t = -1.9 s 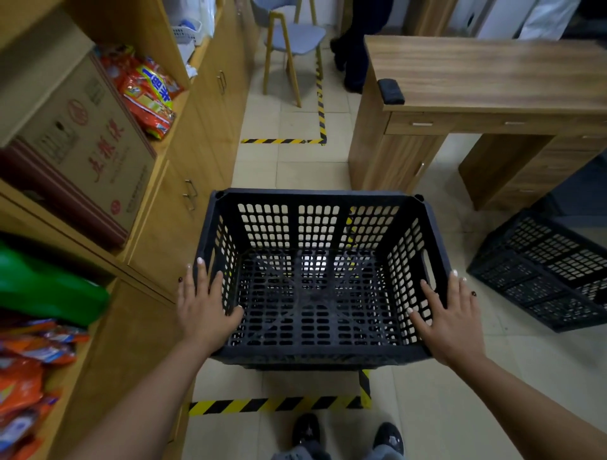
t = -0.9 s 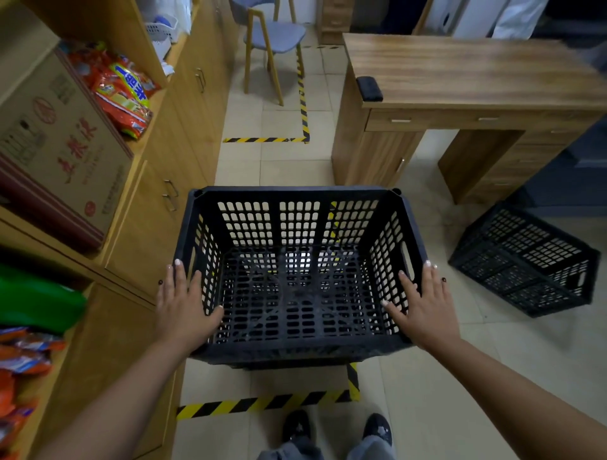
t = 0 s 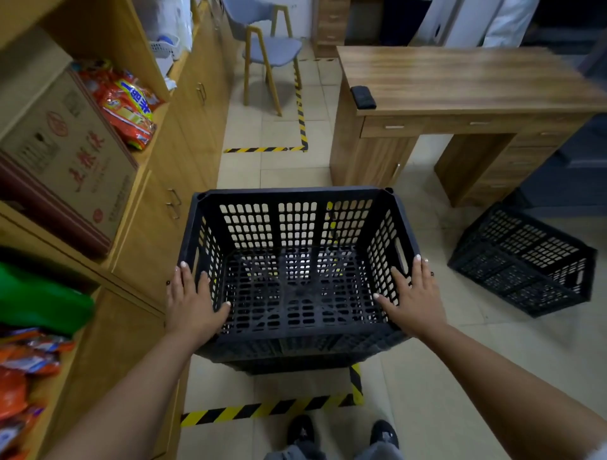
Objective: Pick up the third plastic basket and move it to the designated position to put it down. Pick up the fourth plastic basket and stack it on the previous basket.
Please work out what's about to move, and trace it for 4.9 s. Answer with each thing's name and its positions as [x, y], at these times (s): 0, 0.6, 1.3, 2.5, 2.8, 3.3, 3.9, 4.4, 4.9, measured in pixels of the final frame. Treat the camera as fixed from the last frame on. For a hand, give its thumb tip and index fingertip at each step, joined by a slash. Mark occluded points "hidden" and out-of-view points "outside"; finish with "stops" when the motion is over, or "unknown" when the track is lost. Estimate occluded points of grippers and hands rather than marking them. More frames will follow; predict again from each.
black plastic basket: [298, 273] [255, 251] stops
black plastic basket: [524, 259] [524, 259] [524, 259] [524, 259] [524, 259] [520, 257] [515, 260] [544, 250] [594, 221]
left hand: [229, 297]/[200, 267] [431, 225]/[414, 185] outside outside [584, 193]/[571, 182] [510, 232]/[502, 222] [503, 230]/[495, 221] [531, 210]/[521, 199] [586, 173]/[567, 162]
right hand: [375, 290]/[396, 265] [507, 264]/[518, 226] outside outside outside [576, 270]/[582, 266] [570, 272]/[577, 266] outside outside

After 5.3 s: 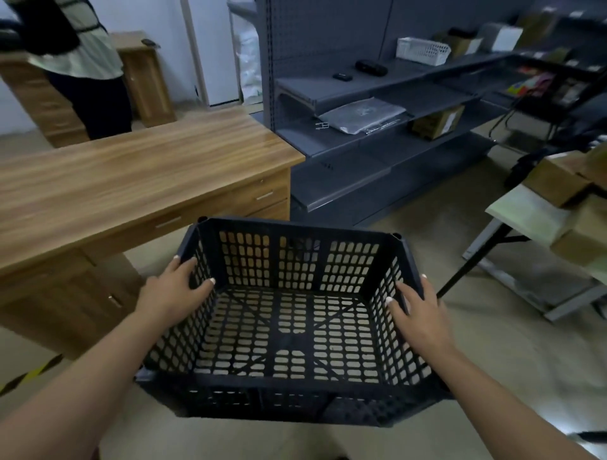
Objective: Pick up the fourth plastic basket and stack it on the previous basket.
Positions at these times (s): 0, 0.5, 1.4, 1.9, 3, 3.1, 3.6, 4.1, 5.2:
black plastic basket: [294, 322] [285, 427] outside hidden hidden hidden hidden hidden hidden
left hand: [214, 277]/[196, 257] [159, 419]/[117, 379] unknown
right hand: [390, 297]/[398, 282] [427, 384]/[427, 355] outside unknown

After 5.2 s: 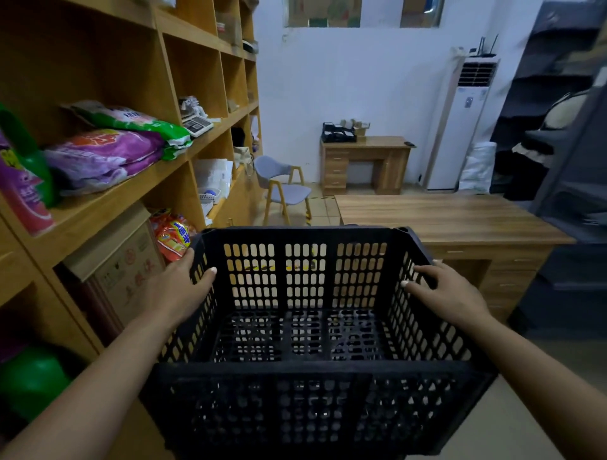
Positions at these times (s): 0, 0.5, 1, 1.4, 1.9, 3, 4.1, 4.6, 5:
black plastic basket: [311, 340] [318, 343] [311, 337] [293, 326] [293, 327] [290, 339] [290, 340] [288, 334] [290, 340]
left hand: [214, 265]/[190, 246] [217, 285]/[192, 259] [213, 277]/[191, 261] [205, 276]/[183, 257] [208, 284]/[182, 261] [203, 306]/[179, 280] [199, 309]/[176, 281] [204, 306]/[180, 280] [204, 309]/[183, 279]
right hand: [402, 279]/[414, 263] [412, 323]/[410, 284] [410, 296]/[409, 259] [388, 292]/[391, 255] [383, 294]/[388, 265] [387, 309]/[399, 282] [392, 307]/[408, 288] [386, 306]/[401, 286] [385, 312]/[400, 290]

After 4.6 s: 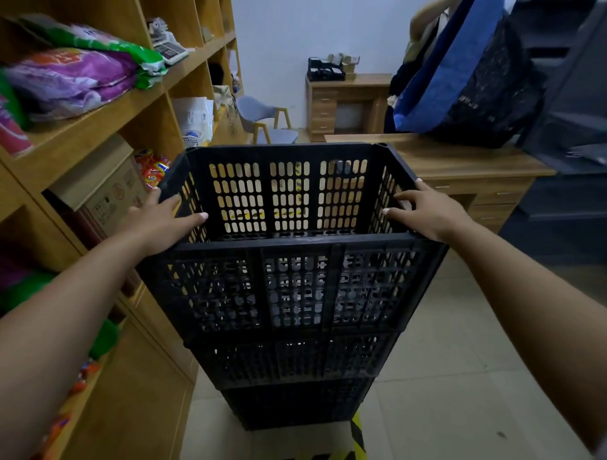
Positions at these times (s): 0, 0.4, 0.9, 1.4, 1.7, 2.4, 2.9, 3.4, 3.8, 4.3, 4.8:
left hand: [207, 213]/[178, 194] [207, 216]/[181, 193] [204, 216]/[173, 191] [211, 215]/[182, 189] [211, 216]/[182, 190] [211, 216]/[184, 194] [211, 219]/[183, 198] [205, 214]/[179, 189] [207, 198]/[175, 168] [207, 199]/[181, 170] [219, 213]/[205, 194]
right hand: [381, 208]/[394, 193] [380, 213]/[393, 197] [378, 216]/[393, 196] [380, 216]/[395, 193] [385, 203]/[404, 188] [381, 212]/[399, 197] [379, 211]/[397, 196] [374, 215]/[392, 197] [369, 205]/[383, 177] [366, 201]/[380, 182] [380, 211]/[384, 201]

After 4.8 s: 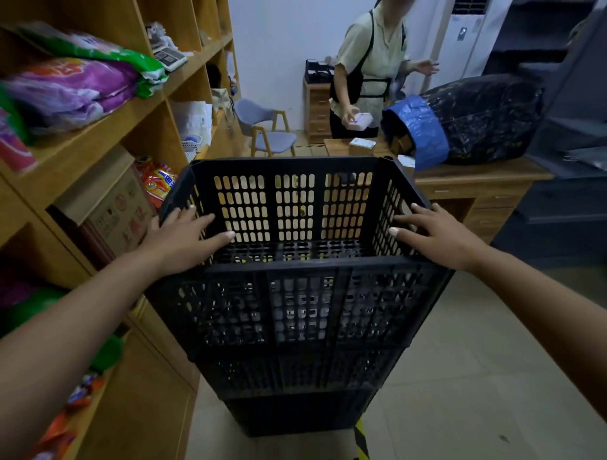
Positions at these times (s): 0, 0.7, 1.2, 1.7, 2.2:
left hand: [230, 233]/[213, 211] [228, 232]/[212, 228] [226, 236]/[216, 232] [229, 234]/[219, 235] [227, 231]/[221, 236]
right hand: [391, 230]/[393, 217] [379, 249]/[383, 235] [382, 253]/[387, 244] [383, 246]/[388, 239] [383, 244]/[386, 240]

